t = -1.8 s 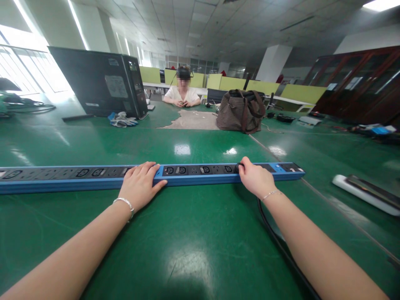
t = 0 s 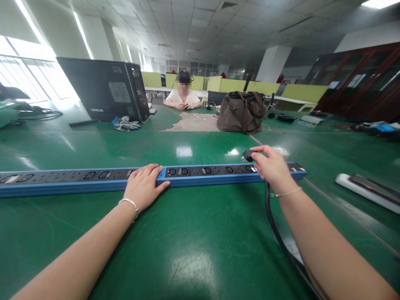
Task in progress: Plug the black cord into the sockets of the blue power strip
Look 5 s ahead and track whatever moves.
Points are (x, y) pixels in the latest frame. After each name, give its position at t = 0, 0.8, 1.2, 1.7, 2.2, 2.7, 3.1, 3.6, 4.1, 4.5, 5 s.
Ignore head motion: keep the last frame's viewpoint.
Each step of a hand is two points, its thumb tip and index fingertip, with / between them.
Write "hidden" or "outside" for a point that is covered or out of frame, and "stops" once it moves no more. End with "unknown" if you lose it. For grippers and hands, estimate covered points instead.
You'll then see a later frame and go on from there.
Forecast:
black power cord with plug: (249, 155) (198, 166) (196, 168) (198, 172) (198, 170) (198, 170) (199, 171) (200, 172) (200, 171) (199, 172) (188, 144)
left hand: (168, 181)/(162, 168) (168, 181)/(163, 168) (168, 181)/(164, 168) (168, 181)/(163, 168) (167, 181)/(163, 168) (196, 175)/(197, 165) (196, 174)/(200, 166) (197, 172)/(203, 165) (197, 172)/(203, 166) (196, 172)/(201, 165) (188, 148)/(187, 138)
right hand: (252, 154)/(250, 152) (198, 165)/(198, 163) (195, 165)/(196, 163) (194, 167)/(196, 165) (196, 162)/(199, 170) (207, 158)/(202, 161) (209, 166)/(201, 165) (210, 168)/(207, 166) stops

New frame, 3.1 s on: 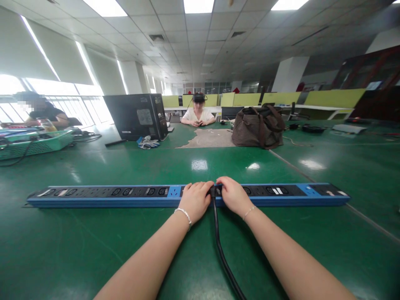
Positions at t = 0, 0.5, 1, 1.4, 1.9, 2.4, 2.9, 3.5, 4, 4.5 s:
black power cord with plug: (213, 191) (215, 193) (214, 191) (213, 192) (201, 165) (166, 184) (171, 188) (172, 192) stops
left hand: (210, 195)/(215, 186) (211, 193)/(217, 185) (212, 193)/(217, 186) (210, 192)/(215, 185) (201, 170)/(200, 160) (169, 186)/(170, 179) (173, 190)/(174, 182) (173, 193)/(177, 185) (177, 193)/(178, 185) (177, 194)/(178, 185)

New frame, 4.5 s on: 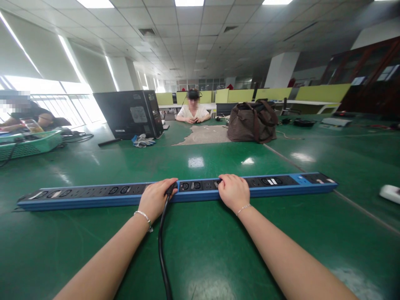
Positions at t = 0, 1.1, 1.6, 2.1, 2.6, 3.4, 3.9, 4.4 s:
black power cord with plug: (171, 187) (155, 176) (132, 183) (132, 187) (132, 189) (133, 190) (133, 188) (68, 187)
left hand: (176, 189)/(176, 181) (158, 177)/(156, 169) (134, 185)/(136, 177) (138, 189)/(140, 181) (138, 189)/(139, 182) (139, 189)/(140, 182) (137, 187)/(138, 180) (76, 182)/(70, 178)

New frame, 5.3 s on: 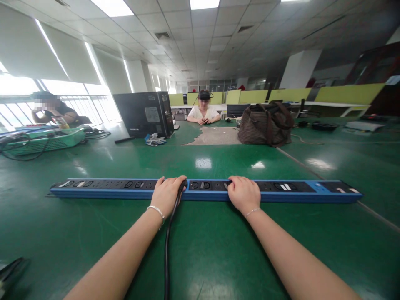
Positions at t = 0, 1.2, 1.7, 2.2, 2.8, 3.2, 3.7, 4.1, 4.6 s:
black power cord with plug: (183, 185) (181, 186) (180, 190) (181, 190) (181, 189) (189, 176) (227, 177) (222, 178) (220, 180)
right hand: (233, 183)/(229, 180) (182, 198)/(179, 187) (179, 188)/(177, 183) (179, 189)/(177, 183) (180, 188)/(175, 179) (188, 179)/(184, 170) (223, 177)/(220, 170) (220, 180)/(216, 173) (217, 182)/(213, 176)

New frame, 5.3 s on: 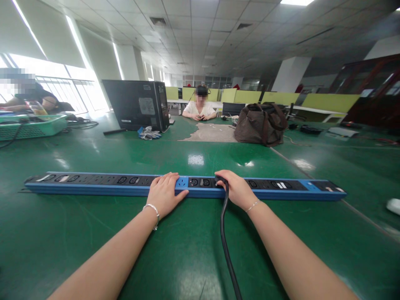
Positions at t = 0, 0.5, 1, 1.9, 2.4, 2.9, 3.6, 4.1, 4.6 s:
black power cord with plug: (220, 178) (217, 184) (217, 184) (218, 182) (218, 181) (258, 166) (266, 182) stops
left hand: (185, 190)/(180, 177) (185, 191)/(180, 178) (185, 190)/(180, 177) (190, 195)/(195, 183) stops
right hand: (219, 181)/(212, 176) (217, 186)/(210, 178) (217, 186)/(210, 178) (216, 185)/(214, 176) (216, 184)/(215, 177) (258, 167)/(257, 159) (266, 181)/(261, 176) stops

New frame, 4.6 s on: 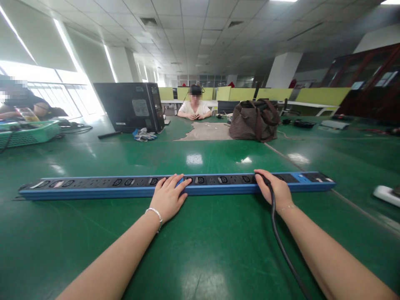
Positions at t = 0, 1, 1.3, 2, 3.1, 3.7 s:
black power cord with plug: (259, 176) (259, 177) (265, 172) (296, 175) (292, 176) (292, 175)
right hand: (258, 177)/(254, 173) (258, 175)/(254, 173) (266, 170)/(261, 168) (297, 171)/(291, 168) (292, 176)/(286, 172) (292, 175)/(286, 173)

